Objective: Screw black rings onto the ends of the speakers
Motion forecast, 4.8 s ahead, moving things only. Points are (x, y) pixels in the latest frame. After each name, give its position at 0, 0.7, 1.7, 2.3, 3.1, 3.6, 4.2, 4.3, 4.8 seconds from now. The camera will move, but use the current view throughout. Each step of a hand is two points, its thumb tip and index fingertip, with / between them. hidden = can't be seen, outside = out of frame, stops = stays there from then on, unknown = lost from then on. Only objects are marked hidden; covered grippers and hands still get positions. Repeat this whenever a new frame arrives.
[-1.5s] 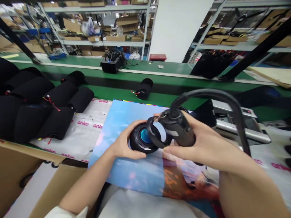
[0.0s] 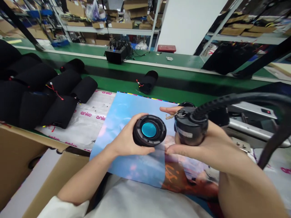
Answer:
black plastic ring: (151, 129) (150, 129) (157, 130) (152, 131) (154, 130) (151, 131) (159, 130) (170, 125) (167, 127)
black corded electric screwdriver: (190, 127) (174, 125) (186, 126) (172, 129) (180, 123) (172, 122) (196, 124) (209, 121) (210, 125)
left hand: (156, 152)/(147, 115) (157, 156)/(150, 113) (156, 155)/(149, 117) (158, 157)/(149, 117) (159, 156)/(149, 116) (158, 157)/(150, 115) (161, 156)/(151, 114) (161, 157)/(150, 113) (160, 155)/(157, 121)
right hand: (164, 146)/(164, 113) (155, 145)/(151, 114) (158, 142)/(163, 114) (155, 142)/(159, 123) (154, 145)/(156, 114) (155, 142)/(155, 117) (161, 137)/(168, 115) (168, 132)/(179, 111) (170, 137)/(179, 113)

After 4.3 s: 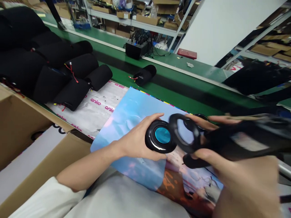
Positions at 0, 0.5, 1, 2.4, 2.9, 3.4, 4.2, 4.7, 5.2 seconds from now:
black cylindrical speaker with blue ends: (161, 137) (160, 140) (160, 137) (160, 134) (164, 135) (222, 161) (235, 170) (237, 171) (240, 172)
black plastic ring: (185, 133) (183, 134) hidden (162, 134) (165, 134) (223, 160) (236, 169) (239, 170) (241, 171)
black corded electric screwdriver: (241, 140) (245, 146) hidden (188, 140) outside hidden hidden hidden hidden
left hand: (168, 162)/(164, 115) (168, 161)/(173, 126) (166, 160)/(168, 122) (168, 161)/(168, 120) (172, 158)/(164, 119) (232, 190)/(229, 146) (247, 199)/(241, 152) (250, 202)/(245, 154) (253, 204)/(245, 154)
right hand: (187, 140)/(201, 121) (189, 146)/(203, 123) unknown

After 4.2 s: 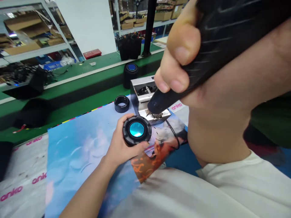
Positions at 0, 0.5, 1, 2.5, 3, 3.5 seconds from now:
left hand: (150, 143)/(133, 116) (151, 144)/(133, 116) (150, 145)/(133, 116) (149, 149)/(133, 115) (141, 141)/(133, 128) (140, 138)/(128, 118)

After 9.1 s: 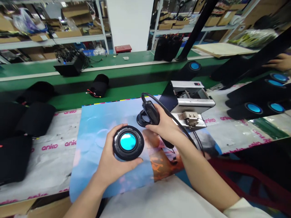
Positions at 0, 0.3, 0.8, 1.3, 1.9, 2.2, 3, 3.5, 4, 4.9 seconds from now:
black cylindrical speaker with blue ends: (128, 144) (128, 143) (128, 144) (130, 141) (134, 139) (133, 139) (135, 138) (134, 138) stops
black plastic ring: (145, 117) (144, 117) (148, 117) (146, 113) (136, 136) (136, 135) (138, 135) (137, 135) (134, 136) (132, 136)
black corded electric screwdriver: (156, 120) (153, 119) (183, 114) (165, 118) (156, 129) (157, 127) (161, 127) (155, 128) (157, 131) outside
left hand: (142, 155)/(124, 124) (142, 156)/(123, 125) (144, 165)/(122, 123) (146, 157)/(125, 124) (151, 153)/(114, 118) (152, 156)/(114, 117) (153, 156)/(120, 119) (154, 153)/(121, 119) (148, 167)/(125, 122) (145, 148)/(127, 119)
right hand: (147, 124)/(147, 105) (145, 125)/(148, 107) (159, 116)/(168, 100) (141, 124)/(151, 104) (144, 148)/(148, 128) (140, 149)/(147, 120) (143, 145)/(152, 122) (143, 146)/(150, 131) (138, 148)/(141, 119) unknown

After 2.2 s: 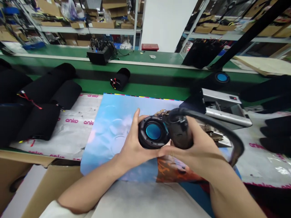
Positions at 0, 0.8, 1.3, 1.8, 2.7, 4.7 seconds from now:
black cylindrical speaker with blue ends: (153, 133) (154, 133) (153, 133) (153, 132) (152, 132) (199, 143)
black plastic ring: (154, 131) (156, 131) (155, 132) (153, 131) (151, 131) (198, 141)
black corded electric screwdriver: (179, 129) (184, 130) (177, 129) (178, 133) outside hidden
left hand: (168, 154)/(138, 108) (168, 155)/(143, 112) (169, 153)/(144, 112) (162, 163)/(149, 115) (161, 145)/(151, 113) (218, 166)/(201, 126)
right hand: (157, 145)/(168, 120) (161, 141)/(173, 123) (159, 143)/(169, 131) (156, 143)/(161, 118) unknown

